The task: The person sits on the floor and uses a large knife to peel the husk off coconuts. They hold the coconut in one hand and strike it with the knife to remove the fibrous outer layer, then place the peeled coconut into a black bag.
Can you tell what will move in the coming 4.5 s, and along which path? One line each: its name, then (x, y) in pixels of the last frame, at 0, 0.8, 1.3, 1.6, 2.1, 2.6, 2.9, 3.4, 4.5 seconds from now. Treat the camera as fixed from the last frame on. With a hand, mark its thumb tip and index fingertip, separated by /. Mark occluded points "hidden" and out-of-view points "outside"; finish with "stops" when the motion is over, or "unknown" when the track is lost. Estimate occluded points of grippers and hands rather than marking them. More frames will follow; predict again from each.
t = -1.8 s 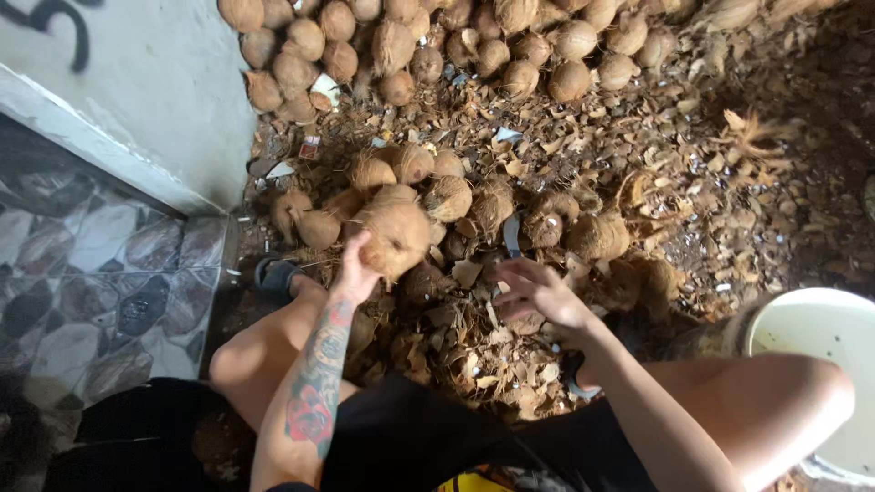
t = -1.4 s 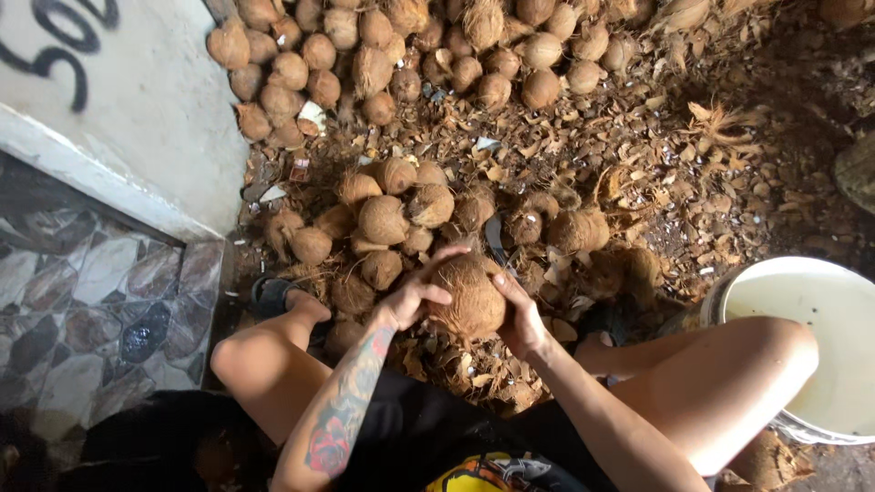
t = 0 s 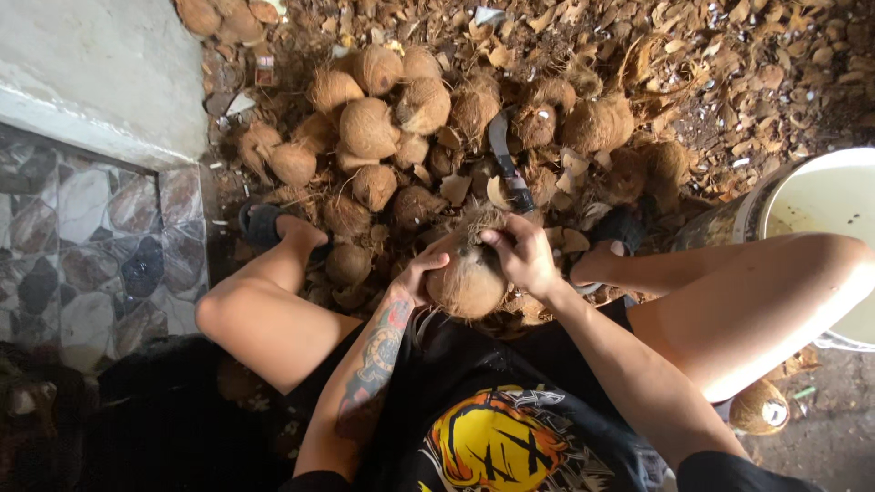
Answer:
brown hairy coconut: (466, 276) (470, 309) (475, 285) (468, 264) (453, 263) (473, 268) (474, 261) (470, 270) (467, 259)
tuft of coconut husk fibre: (481, 223) (484, 257) (529, 244) (576, 190) (494, 230) (528, 226) (537, 199) (524, 207) (535, 202)
left hand: (455, 258)/(468, 231) (455, 279)/(485, 264) (466, 247)/(490, 247) (434, 240)/(459, 245) (416, 231)/(453, 234) (453, 245)/(465, 247) (455, 245)/(460, 241) (451, 248)/(459, 239) (441, 249)/(448, 234)
right hand: (480, 240)/(495, 249) (471, 268)/(473, 271) (511, 206)/(504, 223) (598, 154)/(583, 170) (478, 267)/(473, 224) (509, 223)/(504, 223) (511, 197)/(513, 201) (501, 223)/(497, 220) (547, 188)/(548, 198)

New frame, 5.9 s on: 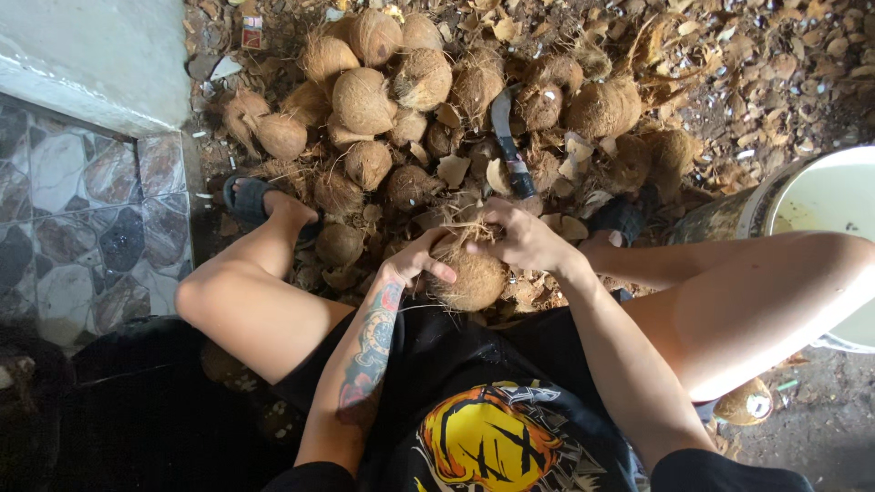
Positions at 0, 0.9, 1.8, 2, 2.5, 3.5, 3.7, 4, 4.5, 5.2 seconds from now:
brown hairy coconut: (466, 271) (450, 240) (454, 238) (452, 227) (442, 226) (444, 224) (444, 216) (436, 218) (449, 220) (442, 214)
tuft of coconut husk fibre: (492, 225) (494, 221) (502, 182) (520, 176) (501, 189) (485, 207) (557, 159) (459, 226) (529, 173) (506, 189)
left hand: (464, 292)/(473, 237) (445, 245)/(440, 203) (445, 244)/(451, 211) (434, 231)/(443, 207) (433, 216)/(439, 211) (428, 208)/(443, 207) (421, 202)/(432, 201) (398, 208)/(424, 206) (417, 207)/(432, 202) (406, 209)/(420, 204)
right hand: (488, 252)/(473, 226) (484, 239)/(468, 201) (510, 227)/(496, 191) (520, 211)/(515, 181) (502, 209)/(498, 192) (474, 229)/(470, 222) (546, 194)/(552, 168) (470, 245)/(452, 230) (530, 209)/(524, 183) (493, 197)/(501, 187)

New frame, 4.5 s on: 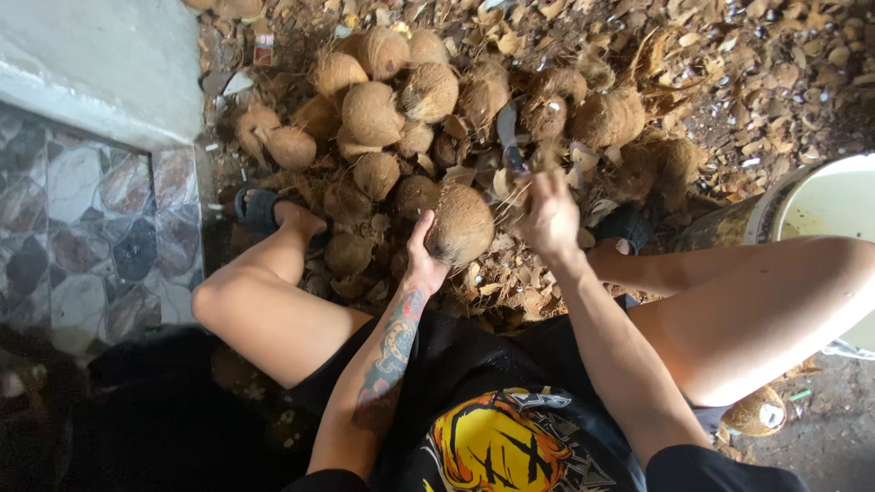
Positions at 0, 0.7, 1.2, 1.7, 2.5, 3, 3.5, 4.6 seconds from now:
tuft of coconut husk fibre: (537, 178) (515, 194) (494, 194) (519, 213) (476, 210) (531, 186) (532, 196) (472, 221)
left hand: (428, 211)/(442, 207) (415, 213)/(429, 209) (449, 222)/(423, 197) (439, 208)/(444, 198) (427, 208)/(446, 214) (470, 216)/(448, 204) (431, 200)/(440, 204) (425, 211)/(443, 210)
right hand: (539, 213)/(533, 188) (502, 202)/(510, 192) (502, 232)/(485, 202) (504, 215)/(495, 197) (478, 251)/(461, 222) (515, 219)/(519, 201) (520, 227)/(525, 197) (476, 262)/(453, 239)

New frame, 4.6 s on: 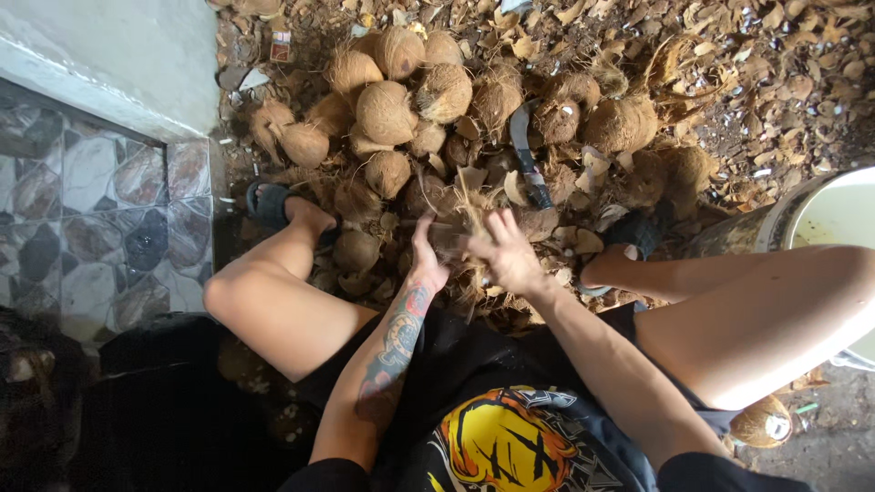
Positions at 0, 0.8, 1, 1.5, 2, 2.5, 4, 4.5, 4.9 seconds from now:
brown hairy coconut: (457, 232) (461, 223) (449, 218) (462, 224) (463, 229) (463, 233) (482, 239) (461, 230) (461, 224)
tuft of coconut husk fibre: (479, 225) (532, 190) (541, 202) (560, 191) (527, 197) (513, 201) (638, 168) (586, 83) (603, 71)
left hand: (433, 215)/(450, 214) (431, 213)/(444, 210) (412, 206)/(439, 212) (457, 209)/(450, 207) (435, 217)/(449, 213) (455, 231)/(457, 217) (471, 231)/(472, 210) (451, 220)/(451, 207) (450, 215)/(447, 204)
right hand: (482, 266)/(459, 243) (534, 227)/(513, 208) (534, 213)/(535, 197) (539, 225)/(542, 192) (531, 194)/(519, 201) (499, 228)/(497, 217) (620, 152)/(642, 155) (553, 80)/(562, 64) (535, 132)/(558, 104)

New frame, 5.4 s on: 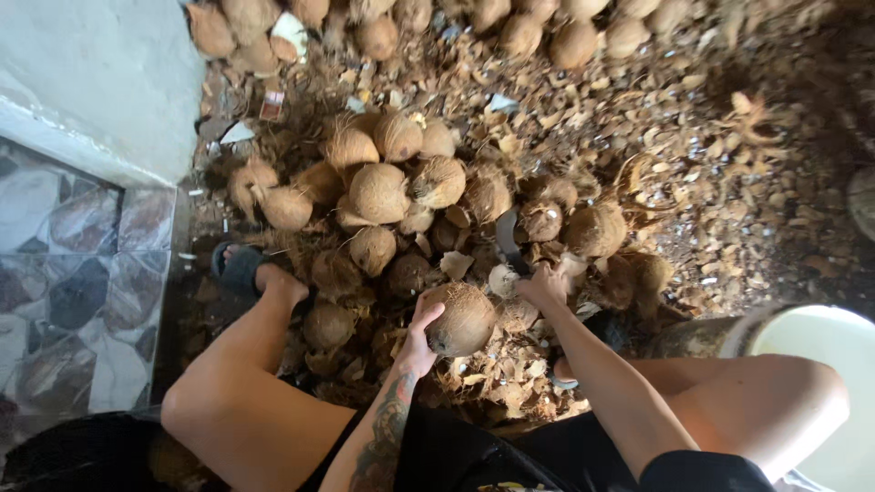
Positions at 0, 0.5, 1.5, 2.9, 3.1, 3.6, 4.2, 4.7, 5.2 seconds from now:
brown hairy coconut: (458, 318) (469, 338) (429, 321) (421, 311) (421, 310) (422, 313) (421, 314) (418, 310) (432, 308)
large curved knife with black handle: (514, 254) (536, 326) outside (542, 468) (472, 395) outside (614, 489) (615, 439) (496, 405)
left hand: (446, 313)/(443, 292) (446, 330)/(446, 297) (402, 316)/(424, 302) (383, 312)/(412, 293) (382, 311)/(404, 297) (385, 310)/(406, 299) (380, 318)/(405, 297) (375, 303)/(396, 289) (393, 305)/(413, 295)
right hand: (519, 295)/(537, 282) (513, 355)/(517, 343) outside outside (485, 442)/(494, 440) (501, 464)/(508, 468) (507, 462)/(510, 468) (514, 464)/(522, 470) (484, 452)/(488, 445)

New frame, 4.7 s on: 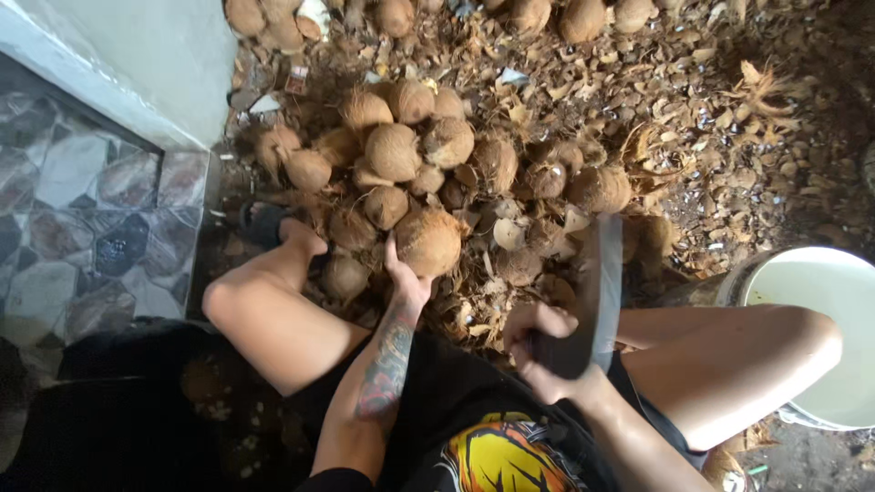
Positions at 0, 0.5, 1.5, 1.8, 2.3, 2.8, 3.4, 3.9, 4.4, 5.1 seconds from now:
brown hairy coconut: (428, 242) (440, 239) (437, 255) (434, 249) (429, 245) (439, 254) (435, 252) (431, 236) (434, 251) (447, 250)
large curved knife with black handle: (596, 312) (494, 308) (511, 288) (541, 279) (479, 296) (508, 311) (547, 297) (513, 279) (485, 293) (516, 265)
left hand: (388, 230)/(408, 226) (404, 232)/(423, 229) (403, 239)/(433, 235) (389, 236)/(426, 229) (387, 246)/(410, 231) (401, 242)/(426, 238) (395, 243)/(420, 233) (390, 237)/(418, 230) (400, 241)/(416, 238) (416, 241)/(434, 234)
right hand: (507, 346)/(514, 348) (484, 352)/(488, 347) (495, 326)/(495, 321) (513, 320)/(516, 318) (472, 344)/(473, 342) (490, 351)/(488, 330) (503, 348)/(503, 342) (505, 323)/(506, 332) (477, 328)/(485, 334) (492, 317)/(503, 307)

